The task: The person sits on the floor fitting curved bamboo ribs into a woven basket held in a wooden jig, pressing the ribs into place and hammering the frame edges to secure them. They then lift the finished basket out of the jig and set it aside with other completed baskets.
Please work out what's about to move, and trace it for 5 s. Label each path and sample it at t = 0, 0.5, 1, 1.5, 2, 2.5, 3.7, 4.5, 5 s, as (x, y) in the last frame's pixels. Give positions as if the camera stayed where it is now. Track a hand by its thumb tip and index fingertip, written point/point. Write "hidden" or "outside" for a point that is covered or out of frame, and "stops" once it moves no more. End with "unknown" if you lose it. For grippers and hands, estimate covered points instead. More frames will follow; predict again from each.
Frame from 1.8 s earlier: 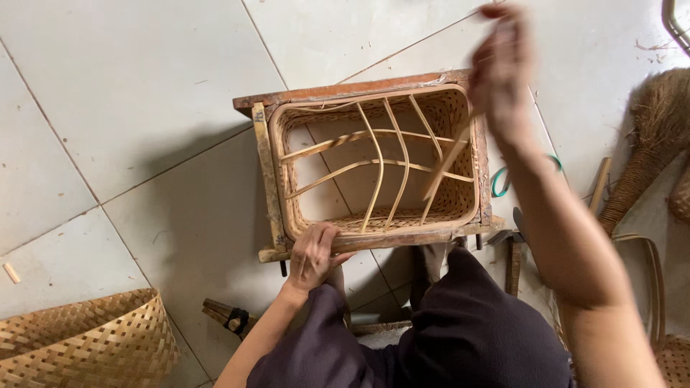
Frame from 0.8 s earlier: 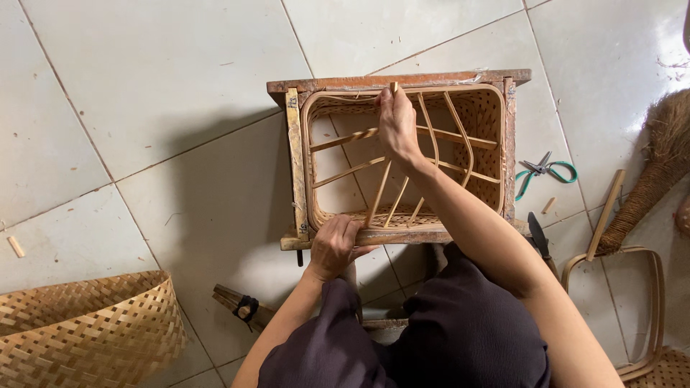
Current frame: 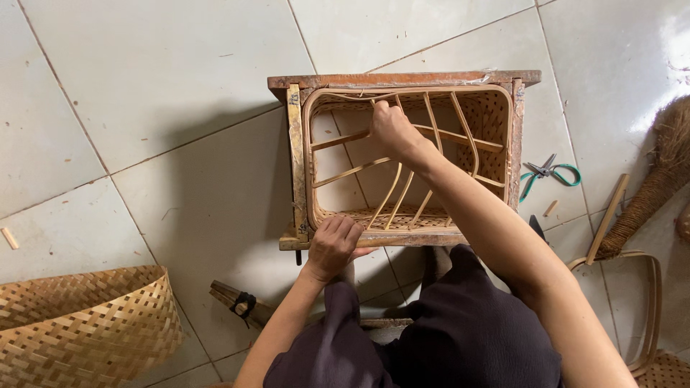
thin bamboo rib: (398, 167) (392, 170) (389, 174) (388, 175) (390, 163) (387, 164) (384, 177) stops
left hand: (374, 252)/(358, 228) (364, 123)/(358, 107) (355, 105)/(349, 97) (353, 104)/(349, 96) (341, 97)/(342, 92) (338, 94)/(341, 96) (347, 102)/(345, 99) (301, 119)/(299, 117) (283, 122)/(282, 114)
right hand: (375, 122)/(383, 121) (374, 121)/(379, 118) (375, 125)/(377, 120) (373, 126)/(374, 118) (362, 106)/(364, 75) (354, 96)/(353, 76) (368, 125)/(369, 118) (609, 235)/(612, 235) (547, 287)/(553, 285)

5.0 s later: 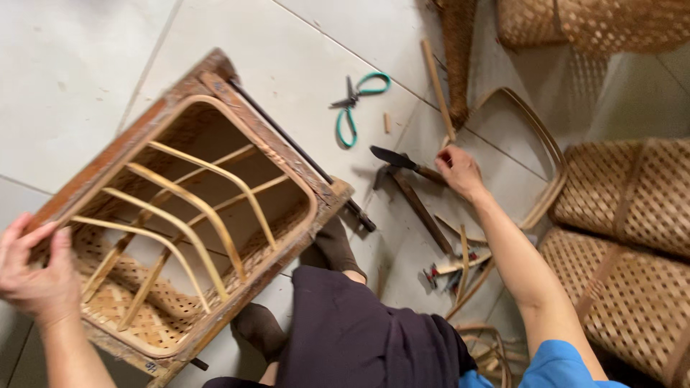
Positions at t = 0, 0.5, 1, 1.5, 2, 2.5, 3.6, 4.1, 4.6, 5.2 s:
thin bamboo rib: hidden (452, 211) (282, 168) (125, 233) (134, 231) (171, 214) (184, 212) (145, 232) stops
hammer with wooden handle: (415, 207) (415, 207) (415, 207) (415, 207) (415, 207) (415, 207) (415, 207) (415, 207) (415, 207) (402, 185)
left hand: (64, 244)/(52, 239) (57, 236)/(56, 227) (72, 202)/(63, 204) (84, 183)/(73, 183) (77, 180)/(73, 179) (80, 178)/(71, 177) (87, 176)/(82, 174) (77, 181)/(75, 178) (228, 214)/(196, 169) (277, 198)/(263, 154)
right hand: (437, 162)/(441, 156) (447, 210)/(448, 205) (268, 109)/(247, 114) (70, 177)/(92, 179) (88, 174)/(105, 173) (141, 181)/(137, 173) (141, 182)/(138, 161) (150, 213)/(108, 190) (331, 91)/(322, 73) (400, 181)/(407, 161)

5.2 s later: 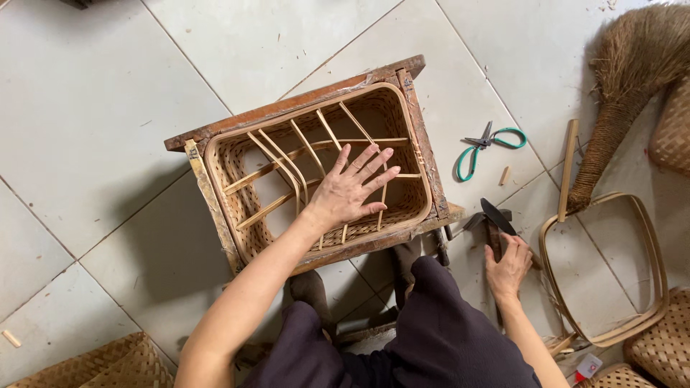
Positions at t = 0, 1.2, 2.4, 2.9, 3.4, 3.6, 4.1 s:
hammer with wooden handle: (497, 253) (379, 115) (418, 86) (437, 139) (453, 172) (459, 179) (450, 245)
left hand: (387, 208)/(398, 168) (300, 112)/(331, 99) (285, 113)/(308, 109) (284, 117)/(300, 111) (245, 247)/(223, 226) (251, 248)/(242, 232) (251, 245)/(240, 228)
right hand: (487, 248)/(504, 234) (389, 139)/(386, 102) (424, 114)/(428, 75) (448, 162)/(450, 126) (456, 178)/(465, 146) (467, 190)/(472, 158) (473, 250)/(469, 218)

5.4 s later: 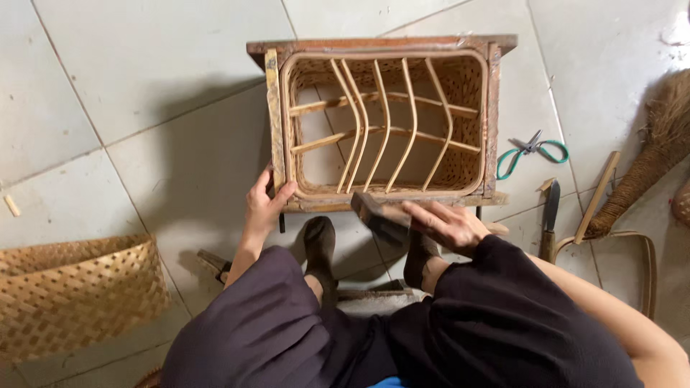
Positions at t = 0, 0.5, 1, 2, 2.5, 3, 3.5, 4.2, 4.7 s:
wooden jig with woven basket: (383, 124) (383, 124) (383, 124) (383, 124) (383, 124) (383, 124) (383, 124) (383, 124) (381, 142)
hammer with wooden handle: (408, 219) (359, 205) (307, 137) (412, 220) (447, 215) (519, 223) (523, 133) (383, 10) (555, 106)
left hand: (294, 182)/(276, 156) (270, 166)/(274, 153) (297, 173)/(279, 156) (327, 210)/(346, 189) (323, 212)/(342, 191) (332, 218)/(343, 194) (332, 204)/(331, 177) (281, 112)/(272, 99) (271, 164)/(270, 147)
right hand: (420, 227)/(404, 200) (380, 214)/(356, 190) (333, 151)/(318, 120) (431, 235)/(418, 208) (459, 248)/(447, 216) (506, 241)/(518, 217) (501, 164)/(512, 131) (405, 80)/(396, 49) (537, 133)/(562, 118)

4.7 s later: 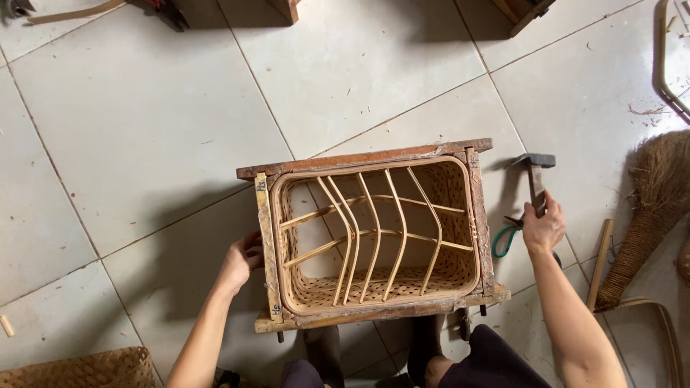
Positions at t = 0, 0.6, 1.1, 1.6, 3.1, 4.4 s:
wooden jig with woven basket: (373, 232) (381, 238) (376, 205) (368, 227) (366, 221) (366, 221)
hammer with wooden handle: (537, 192) (528, 202) (528, 202) (528, 202) (435, 282) (336, 232)
left hand: (267, 252)/(265, 233) (261, 255)/(256, 229) (248, 249)/(242, 236) (247, 239)/(244, 229) (267, 234)/(252, 223) (278, 221)/(257, 209)
right hand: (526, 199)/(547, 184) (492, 224)/(495, 218) (494, 217)/(494, 203) (513, 196)/(534, 181) (414, 297)/(417, 295) (367, 221)/(357, 231)

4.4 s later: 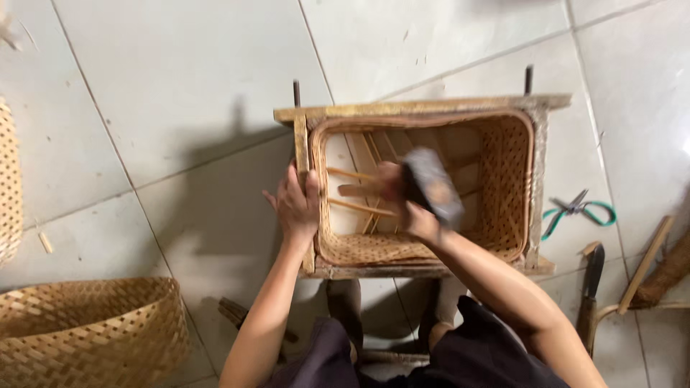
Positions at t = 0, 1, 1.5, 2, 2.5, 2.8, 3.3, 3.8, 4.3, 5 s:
wooden jig with woven basket: (420, 185) (411, 189) (415, 162) (386, 177) stops
hammer with wooden handle: (404, 191) outside outside outside outside (657, 226) (567, 168) (417, 136) (576, 148) (419, 140)
left hand: (312, 175)/(291, 160) (303, 187)/(299, 168) (262, 196)/(253, 178) (273, 203)/(271, 186) (354, 133)/(351, 102) (343, 140)/(344, 107) (339, 141)/(342, 107) (330, 144)/(343, 108) (376, 140)/(377, 104) (316, 144)/(322, 113)
right hand: (419, 185)/(404, 195) (504, 166)/(505, 154) (553, 168)/(558, 158) (494, 205)/(498, 184) (547, 187)/(572, 171) (575, 202)/(600, 192) (466, 165)/(469, 125) (405, 154)/(397, 108) (470, 153)/(474, 110) (397, 156)/(387, 115)

